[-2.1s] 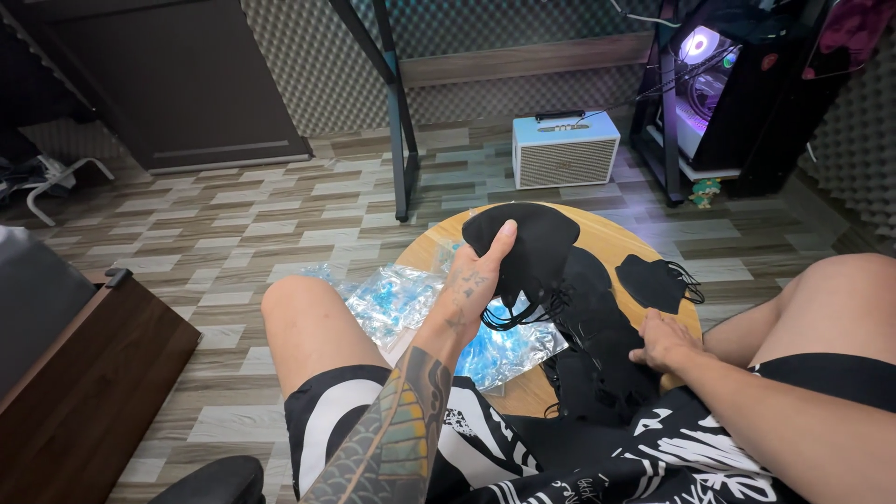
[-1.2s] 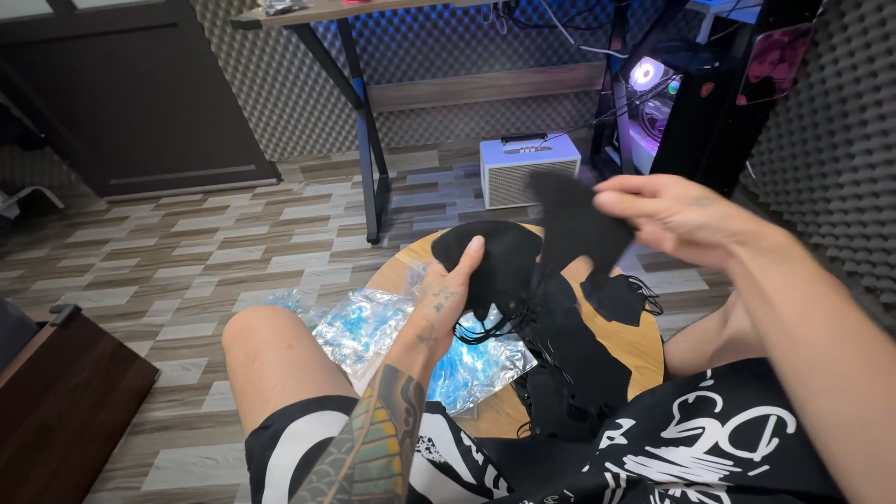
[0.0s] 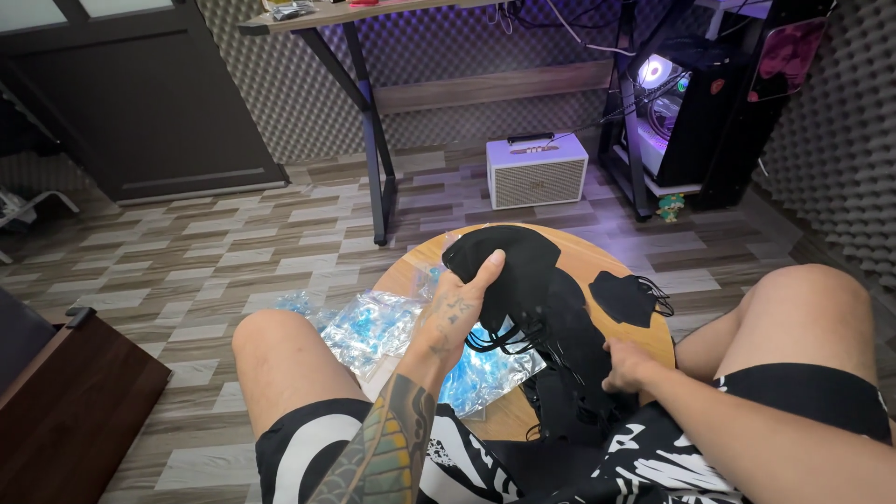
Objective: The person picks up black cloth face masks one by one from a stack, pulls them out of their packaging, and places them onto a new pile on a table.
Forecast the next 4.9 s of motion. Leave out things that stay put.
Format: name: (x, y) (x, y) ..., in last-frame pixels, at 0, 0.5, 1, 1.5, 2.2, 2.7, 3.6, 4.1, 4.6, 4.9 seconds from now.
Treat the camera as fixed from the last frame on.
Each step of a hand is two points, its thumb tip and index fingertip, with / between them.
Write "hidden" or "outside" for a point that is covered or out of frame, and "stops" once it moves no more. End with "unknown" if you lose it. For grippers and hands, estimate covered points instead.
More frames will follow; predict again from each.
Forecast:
stack of black face masks: (510, 269) (513, 276) (520, 275) (514, 280) (528, 278) (516, 276) (520, 293) (525, 290) (531, 289) (534, 289)
black cloth face mask: (578, 350) (578, 353) (576, 312) (533, 257) (530, 273) hidden hidden hidden hidden hidden
black cloth face mask: hidden hidden hidden hidden (580, 358) (580, 358) (579, 206) (532, 273) (536, 273) (539, 275)
left hand: (512, 242)/(493, 244) (503, 262)/(479, 271) (514, 258)/(490, 264) (525, 250)/(510, 257) (537, 257)/(520, 266) (517, 258)/(495, 266) (511, 274)/(519, 298) (513, 260)/(519, 269) (490, 232)/(513, 263) (532, 225)/(523, 252)
right hand: (603, 386)/(603, 346) (603, 357)/(604, 344) (604, 291)/(604, 283) (541, 225)/(532, 216) (552, 227)/(530, 228) (592, 380)/(595, 340) (605, 190)/(603, 191) (540, 247)/(540, 233) (557, 238)/(548, 226) (555, 236)/(544, 221)

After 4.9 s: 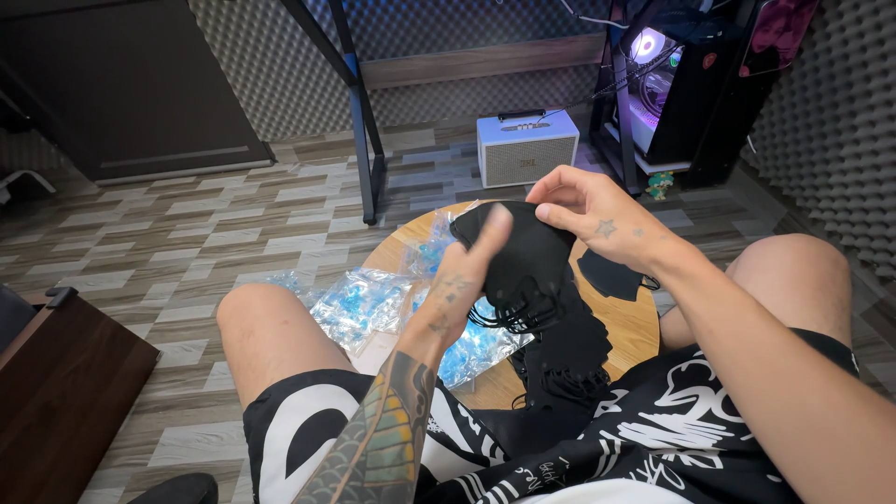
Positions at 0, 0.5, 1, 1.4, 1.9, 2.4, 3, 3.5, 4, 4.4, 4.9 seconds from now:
stack of black face masks: (517, 260) (502, 244) (505, 243) (499, 244) (506, 245) (517, 249) (517, 240) (524, 242) (518, 244) (514, 247) (501, 250)
black cloth face mask: hidden (561, 334) (564, 332) (571, 305) (573, 145) (521, 236) hidden hidden hidden hidden hidden
black cloth face mask: hidden hidden hidden hidden hidden hidden hidden (566, 334) (564, 333) (564, 324) (604, 169)
left hand: (513, 193)/(507, 224) (497, 214)/(481, 217) (500, 213)/(487, 219) (497, 215)/(478, 226) (494, 222)/(504, 234) (475, 192)/(509, 230) (522, 212)/(496, 218) (521, 218)/(502, 224) (513, 224)/(495, 231) (512, 227)/(494, 233) (488, 231)/(465, 257)
right hand: (540, 208)/(529, 194) (573, 341)/(581, 320) (579, 359)/(603, 321) (588, 306)/(600, 296) (613, 139)/(616, 142) (547, 218)/(542, 193) (565, 268)/(565, 275) (577, 350)/(588, 315) (583, 336)/(589, 328) (586, 318)/(585, 314) (626, 147)/(622, 149)

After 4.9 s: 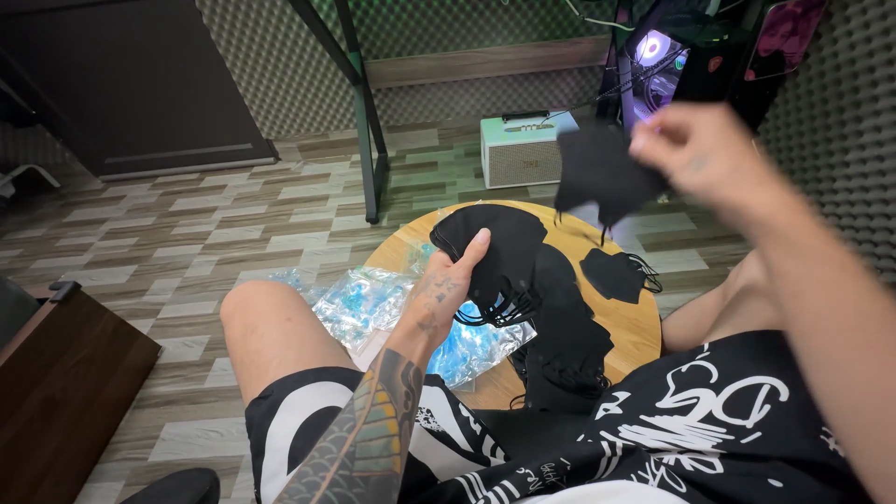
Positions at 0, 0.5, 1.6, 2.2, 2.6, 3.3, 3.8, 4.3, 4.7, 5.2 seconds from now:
stack of black face masks: (500, 251) (515, 259) (507, 253) (503, 247) (512, 248) (512, 257) (518, 243) (530, 239) (524, 257) (524, 256)
black cloth face mask: (605, 171) (527, 239) hidden hidden hidden hidden hidden hidden hidden hidden
black cloth face mask: hidden hidden (558, 336) (559, 335) (568, 307) (519, 238) (520, 235) hidden hidden hidden
left hand: (487, 232)/(464, 257) (503, 223)/(520, 237) (507, 235)/(489, 243) (505, 227)/(485, 236) (512, 229)/(496, 238) (505, 234)/(506, 255) (517, 206)/(504, 239) (515, 202)/(512, 235) (485, 184)/(516, 205) (478, 192)/(494, 183)
right hand: (627, 149)/(623, 151) (533, 207)/(533, 197) (568, 344)/(582, 317) (574, 339)/(585, 334) (584, 302)/(589, 295) (533, 216)/(534, 202) (546, 190)/(537, 189) (542, 202)/(525, 185) (525, 214)/(509, 213) (527, 221)/(507, 233)

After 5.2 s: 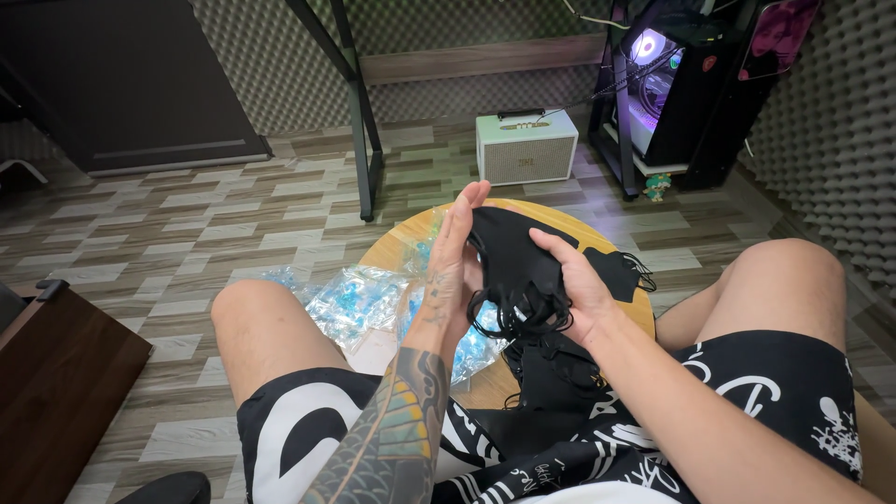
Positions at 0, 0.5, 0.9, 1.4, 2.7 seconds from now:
stack of black face masks: (518, 259) (516, 250) (515, 249) (529, 243) (561, 249)
left hand: (472, 195)/(488, 185) (462, 171)/(495, 184) (476, 183)/(495, 180) (517, 198)/(524, 205) (490, 366)/(471, 342)
right hand: (521, 224)/(501, 235) (514, 229)/(496, 239) (517, 231)/(497, 238) (524, 222)/(519, 228) (585, 227)/(578, 230)

